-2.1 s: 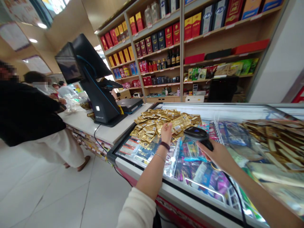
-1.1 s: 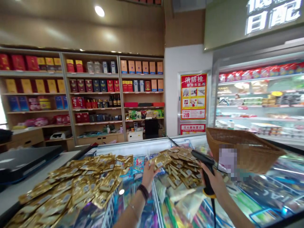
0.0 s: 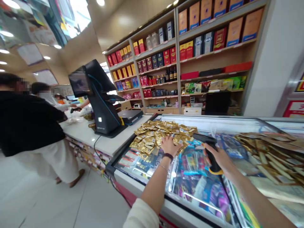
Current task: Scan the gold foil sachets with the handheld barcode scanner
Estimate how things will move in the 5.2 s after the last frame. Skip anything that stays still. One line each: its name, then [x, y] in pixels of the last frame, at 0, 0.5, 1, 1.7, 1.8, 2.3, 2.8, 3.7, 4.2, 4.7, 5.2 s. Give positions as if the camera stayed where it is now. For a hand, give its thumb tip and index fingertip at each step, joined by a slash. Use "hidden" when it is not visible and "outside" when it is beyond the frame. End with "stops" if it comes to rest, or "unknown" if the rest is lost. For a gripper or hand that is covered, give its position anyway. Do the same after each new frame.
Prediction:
black handheld barcode scanner: [209, 146] [202, 148] [199, 150] [201, 149] [207, 149] outside outside [212, 152] [212, 152] [211, 152] [223, 154]
gold foil sachet: [177, 141] [182, 138] [181, 138] [181, 138] [184, 138] [248, 151] [269, 140] hidden hidden hidden hidden
left hand: [181, 145]/[175, 140] [177, 139]/[175, 139] [175, 138]/[173, 138] [176, 138]/[173, 139] [179, 138]/[175, 139] [240, 146]/[235, 147] [267, 146]/[257, 136] [184, 152]/[178, 146] [182, 148]/[182, 144] [181, 147]/[180, 141] [187, 146]/[182, 141]
right hand: [202, 143]/[203, 147] [196, 152]/[203, 161] [196, 155]/[202, 164] [197, 154]/[203, 163] [202, 151]/[208, 161] outside outside [205, 150]/[204, 154] [206, 154]/[213, 165] [205, 155]/[213, 166] [214, 151]/[218, 160]

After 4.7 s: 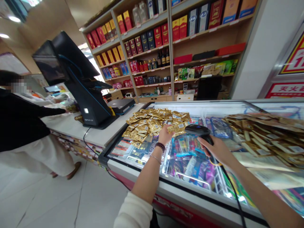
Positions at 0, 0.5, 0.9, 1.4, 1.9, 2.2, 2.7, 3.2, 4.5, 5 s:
black handheld barcode scanner: [202, 135] [213, 135] outside outside [269, 127] [229, 121] [204, 133] [193, 133] outside outside
gold foil sachet: [177, 129] [179, 129] [228, 127] [266, 122] hidden hidden hidden hidden hidden hidden
gold foil sachet: hidden hidden hidden hidden hidden hidden [170, 127] [173, 131] [233, 126] [253, 119]
left hand: [173, 133]/[173, 127] [179, 131]/[175, 126] [226, 130]/[220, 125] [268, 129]/[258, 118] [189, 120]/[187, 116] [174, 129]/[170, 124] [170, 133]/[167, 126] [172, 133]/[171, 128] [235, 129]/[226, 123] [251, 123]/[241, 116]
right hand: [196, 138]/[203, 147] [205, 134]/[208, 142] outside outside unknown

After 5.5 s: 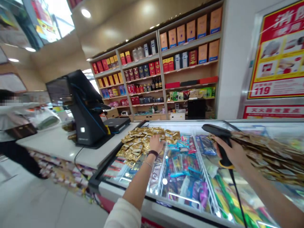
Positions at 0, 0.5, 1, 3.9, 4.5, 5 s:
black handheld barcode scanner: [237, 156] [190, 149] [189, 154] [276, 157] [200, 141] [191, 151]
gold foil sachet: hidden [155, 146] [158, 147] hidden hidden [227, 172]
left hand: [163, 141]/[160, 137] [156, 150]/[152, 141] [158, 151]/[156, 145] unknown

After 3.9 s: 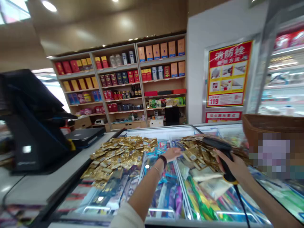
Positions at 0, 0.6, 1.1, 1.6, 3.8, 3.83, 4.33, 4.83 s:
black handheld barcode scanner: [222, 153] [172, 147] [165, 159] [157, 163] [201, 154] [201, 153] [165, 156] [166, 159]
gold foil sachet: hidden [136, 156] [141, 152] [144, 151] hidden hidden hidden hidden
gold foil sachet: hidden hidden hidden hidden hidden hidden [139, 159] [146, 157]
right hand: [213, 150]/[218, 159] [165, 147]/[170, 154] [160, 158]/[165, 164] [153, 169]/[162, 174] unknown

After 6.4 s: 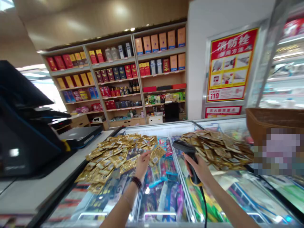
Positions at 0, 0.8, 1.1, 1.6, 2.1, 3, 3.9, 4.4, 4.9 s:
black handheld barcode scanner: [189, 156] [230, 155] [188, 149] [171, 155] [162, 159] [160, 162] [194, 159] [230, 153] [183, 146]
gold foil sachet: [129, 165] [129, 165] [133, 164] [138, 162] [140, 158] [139, 159] [171, 146] hidden hidden
right hand: [183, 154]/[187, 162] [221, 152]/[221, 157] [181, 148]/[184, 156] [164, 156]/[168, 159] [159, 165]/[166, 173] [156, 168]/[164, 175] [191, 160]/[190, 165] [222, 150]/[222, 159] [178, 145]/[180, 153]

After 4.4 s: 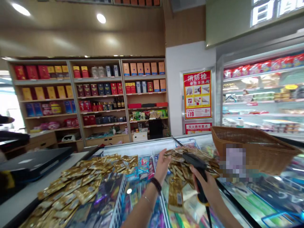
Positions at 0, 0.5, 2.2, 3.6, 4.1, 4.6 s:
black handheld barcode scanner: [198, 170] [161, 166] [141, 182] [197, 160] [212, 165] [164, 163]
right hand: [192, 167]/[194, 177] [155, 165]/[158, 174] [137, 190]/[144, 201] [191, 157]/[196, 166] [204, 160]/[208, 165] [158, 162]/[162, 168]

